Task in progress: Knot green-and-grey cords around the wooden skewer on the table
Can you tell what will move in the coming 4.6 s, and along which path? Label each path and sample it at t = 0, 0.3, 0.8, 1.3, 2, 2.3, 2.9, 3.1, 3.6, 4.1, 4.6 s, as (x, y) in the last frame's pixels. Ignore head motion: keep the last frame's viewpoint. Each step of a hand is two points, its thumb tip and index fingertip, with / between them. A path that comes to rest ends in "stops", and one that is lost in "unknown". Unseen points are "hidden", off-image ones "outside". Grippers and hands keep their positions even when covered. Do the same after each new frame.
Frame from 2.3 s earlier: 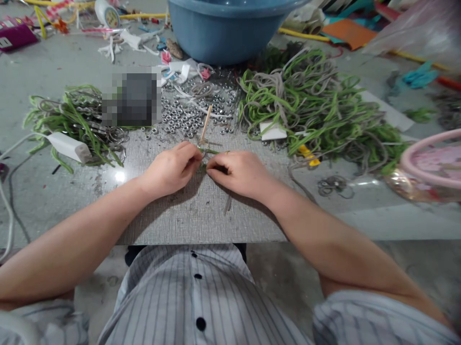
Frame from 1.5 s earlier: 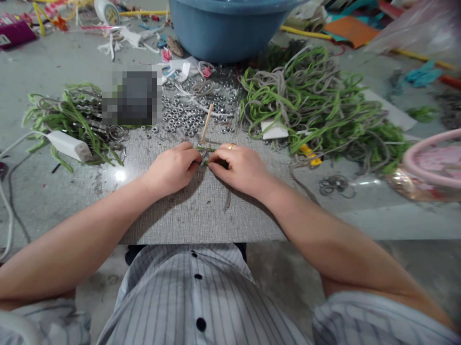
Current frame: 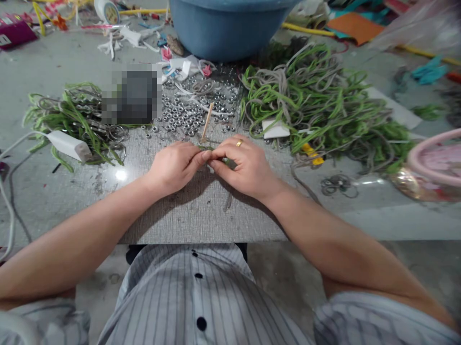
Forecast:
left hand: (208, 153)/(193, 169) (201, 157)/(196, 166) (202, 159)/(200, 164) (201, 160)/(199, 167) (193, 162)/(199, 161) (194, 162)/(199, 161) (197, 160)/(200, 161) (198, 159)/(199, 162) (195, 160)/(196, 165) (192, 162)/(194, 165) (187, 164)/(188, 165)

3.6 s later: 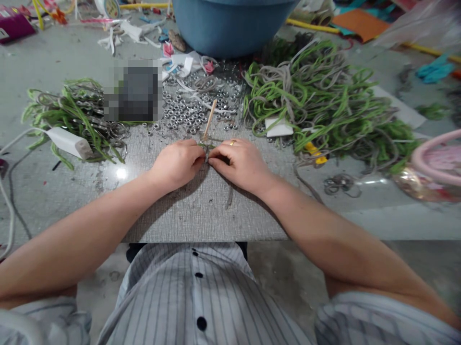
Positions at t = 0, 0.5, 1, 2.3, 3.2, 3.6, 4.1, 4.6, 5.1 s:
left hand: (197, 158)/(198, 163) (194, 160)/(196, 164) (189, 162)/(190, 163) (165, 152)/(160, 159) (164, 141)/(173, 131) (201, 165)/(205, 156) (205, 164)/(201, 161) (203, 166)/(204, 162) (200, 166)/(202, 162)
right hand: (210, 160)/(208, 164) (208, 164)/(206, 162) (213, 161)/(211, 156) (244, 166)/(248, 168) (240, 161)/(241, 163) (230, 185)/(227, 190) (214, 165)/(214, 170) (210, 156)/(208, 159) (211, 162)/(202, 159)

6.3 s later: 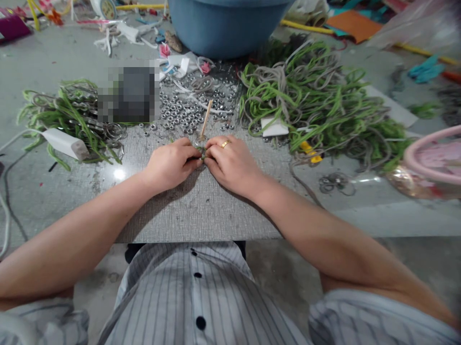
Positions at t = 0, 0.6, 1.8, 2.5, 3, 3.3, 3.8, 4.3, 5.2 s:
left hand: (197, 160)/(197, 161) (196, 161)/(199, 158) (212, 173)/(199, 160) (198, 139)/(190, 153) (192, 134)/(192, 152) (191, 144)/(194, 155) (203, 158)/(201, 159) (195, 151)/(196, 156) (193, 162)/(199, 163)
right hand: (205, 158)/(204, 162) (208, 176)/(204, 141) (216, 147)/(210, 151) (222, 143)/(205, 142) (183, 198)/(177, 199) (189, 187)/(191, 194) (214, 139)/(218, 143) (209, 154)/(207, 156) (199, 168)/(203, 164)

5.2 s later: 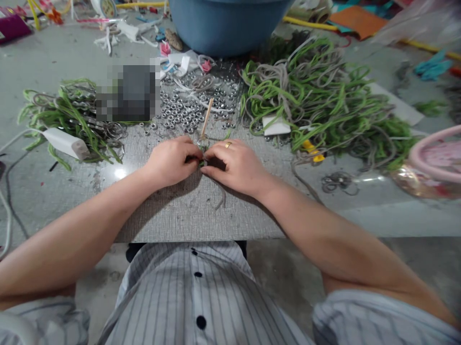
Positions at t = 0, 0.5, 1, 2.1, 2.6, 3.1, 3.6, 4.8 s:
left hand: (194, 161)/(199, 162) (195, 161)/(198, 162) (193, 158)/(194, 163) (193, 158)/(195, 162) (194, 159)/(196, 161) (196, 165)/(199, 160) (196, 168)/(201, 153) (206, 175)/(184, 136)
right hand: (200, 167)/(204, 163) (206, 163)/(204, 158) (201, 171)/(200, 173) (200, 174)/(202, 179) (200, 181)/(199, 183) (199, 194)/(198, 196) (204, 176)/(203, 180) (202, 167)/(218, 134)

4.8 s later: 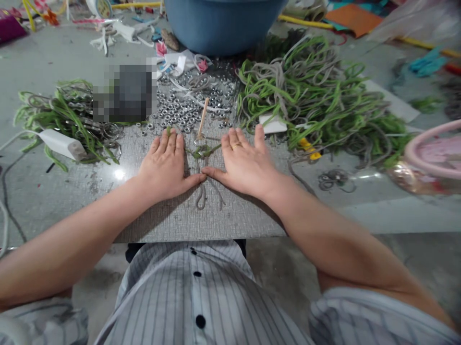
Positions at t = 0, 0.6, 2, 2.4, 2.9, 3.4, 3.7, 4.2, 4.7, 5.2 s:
left hand: (204, 175)/(182, 136) (195, 170)/(175, 134) (195, 155)/(183, 153) (191, 160)/(185, 158) (184, 166)/(181, 171) (180, 154)/(185, 149) (183, 154)/(185, 150) (188, 161)/(183, 160) (183, 167)/(181, 170) (180, 156)/(187, 149)
right hand: (200, 167)/(215, 134) (212, 159)/(229, 126) (211, 154)/(210, 155) (209, 157)/(209, 156) (215, 170)/(218, 174) (212, 153)/(202, 149) (212, 154)/(205, 150) (209, 159)/(209, 160) (214, 167)/(217, 172) (212, 154)/(202, 150)

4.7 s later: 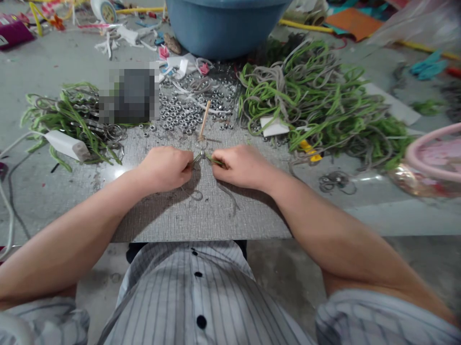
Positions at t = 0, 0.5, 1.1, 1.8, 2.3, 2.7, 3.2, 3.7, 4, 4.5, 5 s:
left hand: (184, 168)/(183, 171) (182, 157)/(189, 150) (194, 165)/(185, 158) (192, 162)/(182, 159) (173, 146)/(179, 144) (190, 158)/(191, 149) (193, 163)/(192, 154) stops
right hand: (215, 168)/(218, 173) (213, 155)/(204, 151) (206, 161)/(209, 156) (208, 157)/(209, 155) (218, 133)/(216, 133) (213, 133)/(211, 126) (231, 137)/(222, 141) (230, 139)/(218, 143) (226, 140)/(214, 144) (218, 140)/(205, 135) (208, 135)/(211, 123)

